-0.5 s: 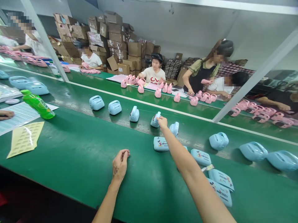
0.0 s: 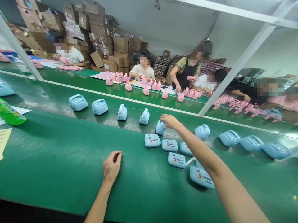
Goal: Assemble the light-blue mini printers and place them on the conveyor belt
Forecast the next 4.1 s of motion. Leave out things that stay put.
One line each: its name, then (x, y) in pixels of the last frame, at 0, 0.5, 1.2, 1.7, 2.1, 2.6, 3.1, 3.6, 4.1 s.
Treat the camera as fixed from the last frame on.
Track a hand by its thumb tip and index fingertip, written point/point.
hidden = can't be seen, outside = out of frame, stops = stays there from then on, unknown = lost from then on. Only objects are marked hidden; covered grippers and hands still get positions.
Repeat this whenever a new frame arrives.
light-blue mini printer: (161, 127) (148, 145) (129, 157) (127, 161) (130, 164) (136, 161) (136, 164) (134, 167) (134, 167)
blue Mickey printer cover: (152, 140) (152, 139) (151, 138) (133, 155) (132, 161) (131, 159) (135, 164) (135, 167) (134, 167)
left hand: (121, 153)/(122, 153) (122, 152)/(129, 143) (122, 155)/(121, 148) (130, 156)/(124, 149) (129, 156)/(127, 150) (127, 154)/(131, 152) (132, 160)/(130, 153) stops
right hand: (166, 123)/(162, 124) (148, 132)/(152, 138) (152, 143)/(148, 132) (130, 163)/(133, 147) (131, 177)/(128, 150) (136, 168)/(131, 151) (136, 186)/(129, 154) (136, 188)/(128, 159) (134, 190)/(127, 156)

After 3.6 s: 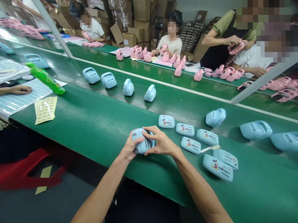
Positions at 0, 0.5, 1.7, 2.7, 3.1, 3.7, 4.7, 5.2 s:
light-blue mini printer: (142, 141) (142, 141) (141, 128) (141, 132) (140, 132) (144, 128) (167, 91) (162, 94)
blue Mickey printer cover: (145, 142) (144, 142) (140, 130) (142, 137) (141, 140) (145, 136) hidden hidden
left hand: (144, 137)/(141, 130) (142, 136)/(141, 130) (139, 130)/(134, 123) (133, 120)/(139, 125) (129, 121)/(139, 126) (139, 127)/(139, 120) (141, 134)/(141, 132) (139, 133)/(141, 132)
right hand: (144, 158)/(138, 134) (143, 160)/(137, 131) (148, 130)/(148, 122) (150, 120)/(148, 127) (149, 126)/(146, 128) (160, 118)/(151, 123) (163, 94)/(164, 98) (188, 101)/(193, 96)

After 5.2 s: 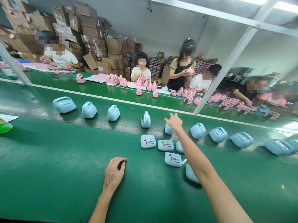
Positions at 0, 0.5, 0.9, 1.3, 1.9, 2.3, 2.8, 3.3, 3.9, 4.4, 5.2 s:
light-blue mini printer: (169, 129) (158, 131) (123, 161) (113, 163) (121, 163) (123, 167) (124, 168) (123, 170) (122, 159) (124, 160) (125, 158)
blue Mickey printer cover: (148, 141) (148, 141) (146, 141) (146, 142) (122, 157) (125, 165) (126, 167) (127, 169) (121, 161) (125, 168) (126, 161)
left hand: (123, 162)/(126, 161) (133, 161)/(131, 149) (127, 169)/(119, 151) (107, 163)/(106, 154) (121, 159)/(115, 152) (121, 161)/(120, 154) (122, 163)/(120, 156) (125, 164)/(121, 157) (119, 159)/(118, 153) (113, 153)/(119, 154) (107, 149)/(117, 147)
right hand: (165, 120)/(168, 115) (160, 127)/(157, 120) (146, 148)/(145, 137) (148, 149)/(148, 140) (120, 167)/(126, 151) (121, 182)/(120, 153) (126, 191)/(119, 156) (126, 192)/(119, 159) (127, 171)/(128, 144) (125, 169)/(130, 147) (133, 139)/(131, 146)

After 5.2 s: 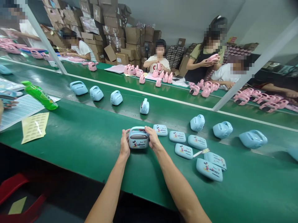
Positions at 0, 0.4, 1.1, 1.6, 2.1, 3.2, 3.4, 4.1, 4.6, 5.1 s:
light-blue mini printer: (138, 138) (167, 108) (151, 104) stops
light-blue mini printer: (197, 123) (197, 123) (194, 120) (160, 133) (126, 150) (133, 144) (133, 145) (134, 149) stops
blue Mickey printer cover: (160, 130) (160, 130) (160, 130) (158, 132) (157, 133) (136, 143) (136, 144) (138, 150) stops
left hand: (122, 130)/(130, 131) (134, 140)/(134, 140) (135, 141)/(135, 141) (152, 149)/(156, 138) (124, 145)/(128, 142) (135, 142)/(132, 138) (134, 142)/(131, 139) (135, 146)/(131, 141) (136, 146)/(132, 141) (134, 144)/(132, 141)
right hand: (146, 125)/(143, 131) (166, 105)/(166, 107) (194, 116)/(195, 113) (162, 128)/(157, 120) (160, 140)/(158, 132) (133, 149)/(137, 136) (132, 149)/(137, 137) (136, 167)/(132, 142) (136, 166)/(132, 142) (134, 166)/(131, 140)

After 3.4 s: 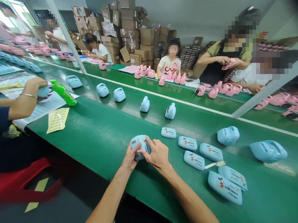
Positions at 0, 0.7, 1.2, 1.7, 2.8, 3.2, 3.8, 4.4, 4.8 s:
light-blue mini printer: (140, 147) (141, 151) (141, 152) (141, 151) (138, 144) (138, 143) (180, 117) (181, 114) (181, 114)
light-blue mini printer: (228, 136) (228, 136) (228, 136) (228, 136) (228, 136) (228, 136) (228, 136) (228, 136) (213, 127)
blue Mickey printer cover: (143, 145) (144, 151) (144, 152) (143, 152) (139, 150) (139, 147) (173, 120) hidden hidden
left hand: (142, 143)/(139, 139) (142, 147)/(139, 140) (143, 147)/(139, 141) (141, 145)/(140, 141) (128, 136)/(135, 137) (127, 132)/(135, 135) (141, 142)/(140, 139) (144, 142)/(145, 141) (149, 146)/(147, 140)
right hand: (139, 150)/(145, 138) (142, 168)/(139, 142) (142, 168)/(139, 143) (139, 168)/(138, 141) (147, 135)/(143, 139) unknown

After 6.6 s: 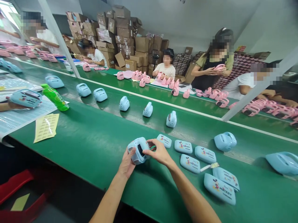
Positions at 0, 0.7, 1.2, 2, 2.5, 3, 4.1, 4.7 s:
light-blue mini printer: (139, 151) (141, 152) (142, 154) (138, 156) (138, 158) (138, 142) (143, 146) (176, 127)
blue Mickey printer cover: (141, 147) (142, 151) (140, 154) (140, 157) (141, 159) (133, 144) (141, 155) (168, 130)
left hand: (136, 145)/(135, 142) (140, 149)/(136, 143) (139, 148)/(138, 144) (141, 155)/(134, 144) (141, 155)/(134, 145) (136, 144)/(128, 139) (132, 139)/(138, 141) (137, 140)/(136, 137)
right hand: (143, 151)/(146, 142) (139, 154)/(143, 142) (141, 169)/(140, 143) (139, 177)/(138, 146) (138, 179)/(136, 147) (142, 150)/(145, 136) (149, 138)/(147, 143) (175, 118)/(172, 124)

